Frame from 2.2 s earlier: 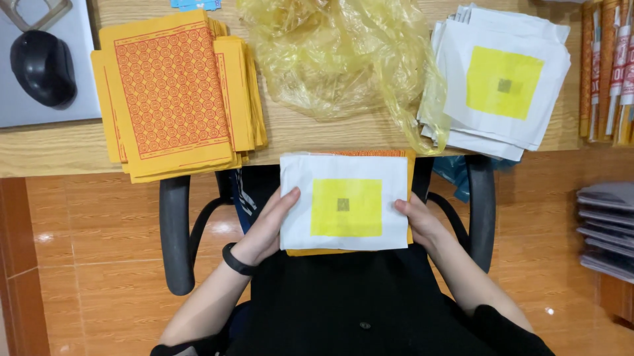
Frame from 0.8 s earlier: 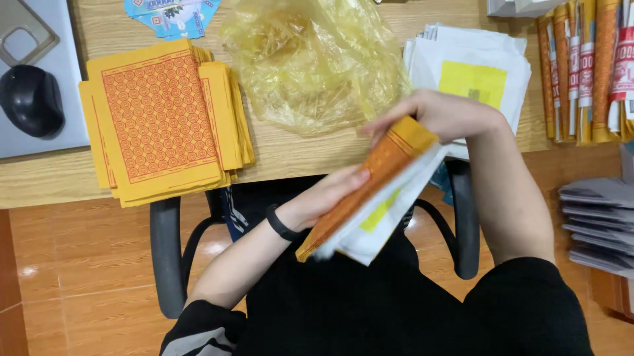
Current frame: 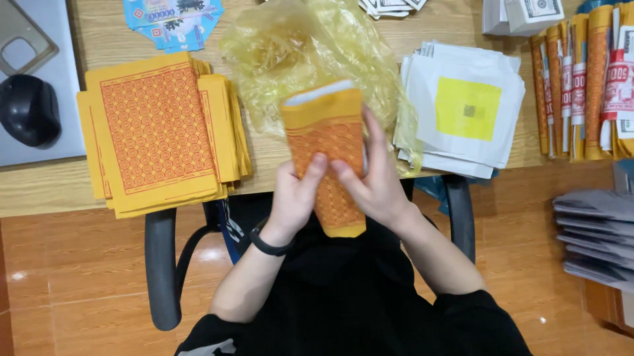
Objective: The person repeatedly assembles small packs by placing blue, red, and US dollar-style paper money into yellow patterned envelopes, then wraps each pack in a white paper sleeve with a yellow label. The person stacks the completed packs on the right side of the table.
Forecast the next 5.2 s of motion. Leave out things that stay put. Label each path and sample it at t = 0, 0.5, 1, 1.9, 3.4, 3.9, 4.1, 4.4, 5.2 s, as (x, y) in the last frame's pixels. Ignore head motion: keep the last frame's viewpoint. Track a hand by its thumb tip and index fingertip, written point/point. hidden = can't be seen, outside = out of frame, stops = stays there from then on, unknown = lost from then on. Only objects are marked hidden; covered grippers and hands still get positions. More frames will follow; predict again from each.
folded yellow patterned paper bundle with white sheets: (328, 158) (243, 156) (254, 156) (278, 142) (142, 137) (112, 141) (112, 138) (96, 130) (141, 123)
dollar-style paper bill: (394, 4) (394, 4) outside outside (163, 148) (134, 151) (132, 149) (123, 142) (153, 140)
blue paper banknote: (173, 12) (173, 12) (173, 12) (173, 12) (173, 12) (177, 15) (178, 16) (161, 21) (153, 77)
left hand: (323, 158)/(335, 160) (214, 149)/(231, 130) (233, 138)/(244, 129) (260, 123)/(262, 101) (127, 144)/(133, 133) (86, 143)/(96, 125) (86, 139)/(96, 121) (82, 137)/(88, 120) (119, 127)/(130, 108)
right hand: (339, 159)/(365, 106) (388, 25)/(375, 21) outside (330, 4)/(324, 13) (215, 104)/(198, 93) unknown

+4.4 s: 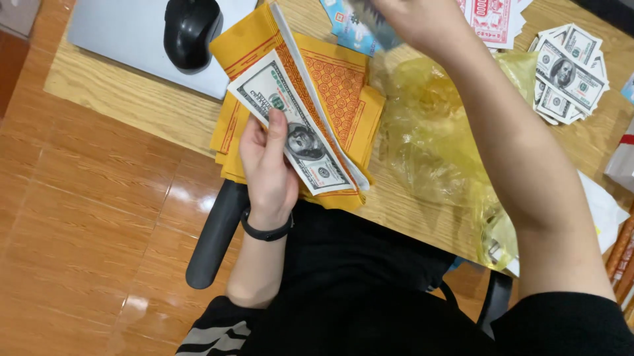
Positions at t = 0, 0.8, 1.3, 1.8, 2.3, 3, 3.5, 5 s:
folded yellow patterned paper bundle with white sheets: (287, 109) (336, 126) (335, 128) (339, 133) (360, 138) (455, 166) (470, 178) (363, 174)
dollar-style paper bill: (292, 126) (334, 143) (331, 144) (337, 150) (362, 148) (458, 175) (470, 190) (363, 187)
blue paper banknote: (372, 22) (349, 77) (355, 92) (368, 95) hidden hidden hidden hidden
red and white paper banknote: (489, 15) (489, 15) (456, 30) (460, 23) (548, 26) (501, 194) (503, 196) (379, 193)
left hand: (278, 112)/(281, 93) (322, 125)/(330, 105) (319, 125)/(325, 110) (330, 127)/(333, 105) (354, 125)/(349, 98) (453, 138)/(451, 122) (470, 174)/(450, 140) (352, 171)/(357, 144)
right hand: (381, 5)/(403, 14) (467, 39)/(454, 23) (449, 46)/(472, 32) (468, 33)/(479, 23) (537, 35)/(540, 30) (508, 184)/(471, 161) (475, 246)/(517, 177) (462, 124)/(475, 104)

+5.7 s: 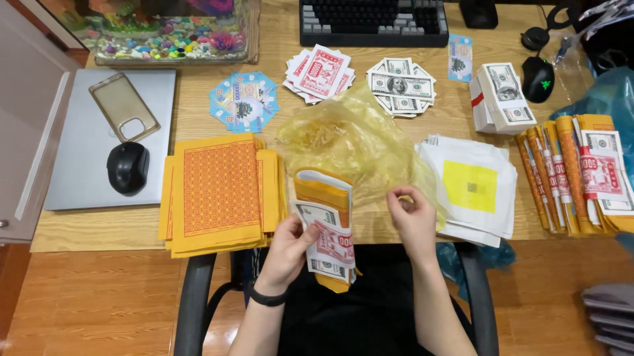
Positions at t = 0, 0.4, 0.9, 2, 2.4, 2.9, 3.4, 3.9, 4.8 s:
folded yellow patterned paper bundle with white sheets: (326, 229) (351, 244) (348, 247) (359, 217) (330, 212) (314, 236) (347, 241) (359, 225) (394, 188)
dollar-style paper bill: (324, 240) (345, 253) (342, 258) (356, 228) (322, 216) hidden hidden hidden (391, 193)
blue paper banknote: hidden hidden hidden hidden hidden (324, 222) (354, 217) (365, 212) hidden
red and white paper banknote: (334, 243) (351, 255) (348, 261) (363, 228) (360, 227) (357, 225) (353, 224) (372, 210) (391, 196)
thin rubber band: (404, 201) hidden hidden hidden hidden hidden (304, 277) (337, 281) (383, 192)
left hand: (317, 224)/(321, 218) (344, 236)/(347, 233) (342, 238)/(345, 239) (349, 237)/(337, 222) (353, 240)/(344, 240) (298, 267)/(326, 245) (301, 323)/(339, 257) (355, 338)/(372, 247) (367, 206)/(362, 172)
right hand: (387, 196)/(388, 193) (360, 236)/(357, 219) (368, 239)/(364, 235) (365, 223)/(373, 222) (351, 235)/(361, 242) (341, 250)/(343, 244) (366, 251)/(359, 243) (384, 236)/(374, 227) (413, 181)/(405, 189)

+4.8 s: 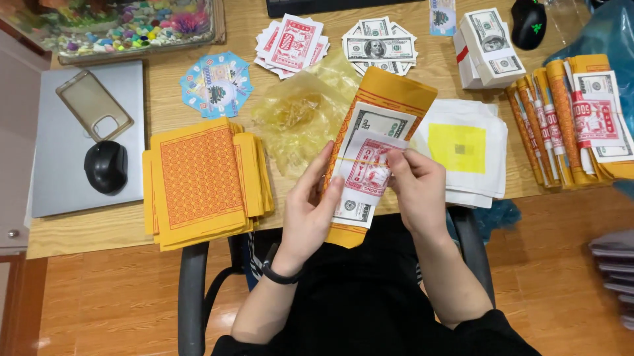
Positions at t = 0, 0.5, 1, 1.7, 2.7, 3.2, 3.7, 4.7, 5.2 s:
folded yellow patterned paper bundle with white sheets: (371, 158) (359, 171) (355, 185) outside (610, 119) (610, 119) (610, 119) hidden hidden
dollar-style paper bill: (369, 164) (358, 188) (357, 194) outside (617, 113) (617, 113) (617, 113) hidden hidden
red and white paper banknote: (369, 167) (366, 188) (367, 194) outside (619, 109) (619, 109) (619, 109) hidden hidden
thin rubber band: (361, 163) (364, 190) (366, 197) outside (619, 111) (619, 111) (619, 111) hidden hidden
yellow sheets with red pattern: (200, 178) (200, 178) (200, 178) (200, 178) (200, 178) (200, 178) (200, 178) (190, 171) (223, 171)
left hand: (340, 181)/(331, 145) (337, 187)/(329, 164) (327, 157)/(334, 148) (353, 178)/(368, 169) (315, 205)/(327, 201) (217, 191)/(229, 188) (216, 183)/(216, 172) (222, 177)/(219, 171) (185, 189)/(185, 176)
right hand: (387, 149)/(380, 158) (388, 180)/(380, 180) (395, 219)/(392, 199) outside (462, 192)/(453, 156) (464, 190)/(453, 165) (480, 168)/(466, 156) unknown

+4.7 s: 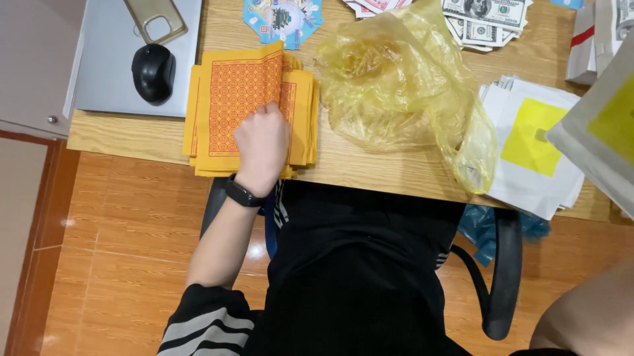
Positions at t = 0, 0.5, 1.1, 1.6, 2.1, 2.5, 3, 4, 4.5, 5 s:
white sheets with yellow square: hidden hidden (273, 118) (267, 112) (267, 97) (285, 113) (315, 190) (359, 208) (377, 263) (495, 270)
yellow sheets with red pattern: (241, 104) (270, 113) (214, 133) (222, 172) (208, 119) (193, 62) (298, 131) (360, 171) (388, 236) (444, 259)
left hand: (273, 119)/(270, 112) (232, 122)/(234, 108) (215, 126)/(226, 116) (213, 123)/(226, 113) (223, 120)/(217, 98) (234, 130)/(221, 106) (271, 182)/(281, 156) (275, 234)/(299, 173) (338, 229)/(357, 218) (390, 228)/(415, 212)

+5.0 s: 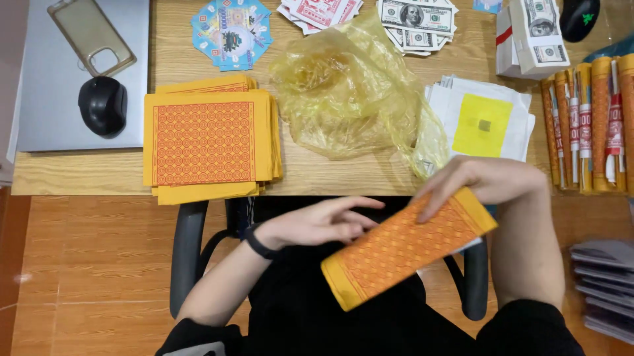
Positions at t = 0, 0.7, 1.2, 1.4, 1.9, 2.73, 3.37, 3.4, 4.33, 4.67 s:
white sheets with yellow square: (458, 251) (363, 173) (345, 154) (344, 185) (326, 165) (234, 164) (229, 162) (228, 161) (201, 114) (208, 115)
yellow sheets with red pattern: (408, 247) (333, 173) (315, 155) (315, 149) (300, 152) (209, 175) (205, 172) (203, 171) (178, 124) (182, 122)
dollar-style paper bill: (416, 17) (407, 14) (372, 54) (350, 80) (294, 149) (201, 175) (196, 170) (194, 168) (184, 137) (177, 133)
blue paper banknote: (232, 34) (232, 34) (232, 34) (232, 34) (232, 34) (232, 34) (209, 26) (210, 22) hidden hidden
left hand: (356, 226)/(380, 208) (332, 164)/(340, 158) (313, 133)/(316, 136) (312, 121)/(320, 119) (275, 126)/(298, 119) (195, 173)/(203, 155) (186, 162)/(196, 151) (184, 162)/(194, 150) (188, 133)/(181, 117) (178, 128)/(174, 113)
right hand: (442, 217)/(422, 221) (418, 46)/(409, 3) unknown

